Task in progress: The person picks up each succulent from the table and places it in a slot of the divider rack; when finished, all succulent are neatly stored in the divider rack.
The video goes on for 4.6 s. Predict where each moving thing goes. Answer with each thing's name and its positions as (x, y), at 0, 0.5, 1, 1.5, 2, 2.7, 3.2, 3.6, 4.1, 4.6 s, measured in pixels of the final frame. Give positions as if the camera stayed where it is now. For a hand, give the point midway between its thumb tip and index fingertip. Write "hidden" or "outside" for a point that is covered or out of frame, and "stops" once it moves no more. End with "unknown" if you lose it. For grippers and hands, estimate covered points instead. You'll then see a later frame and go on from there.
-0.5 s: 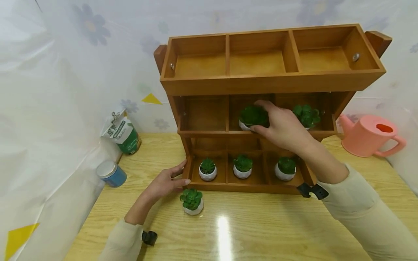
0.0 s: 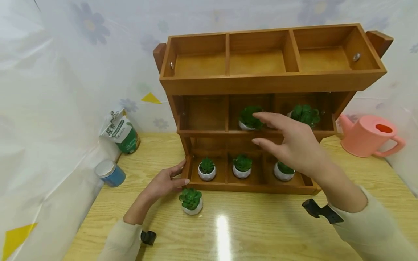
green succulent in white pot: (191, 202) (191, 202) (191, 202) (191, 202) (191, 202) (192, 202) (202, 183) (207, 157) (209, 130) (203, 113)
right hand: (255, 130) (225, 175) (208, 192) (203, 203) (196, 201) (194, 201) (205, 181) (212, 156) (214, 130) (207, 113)

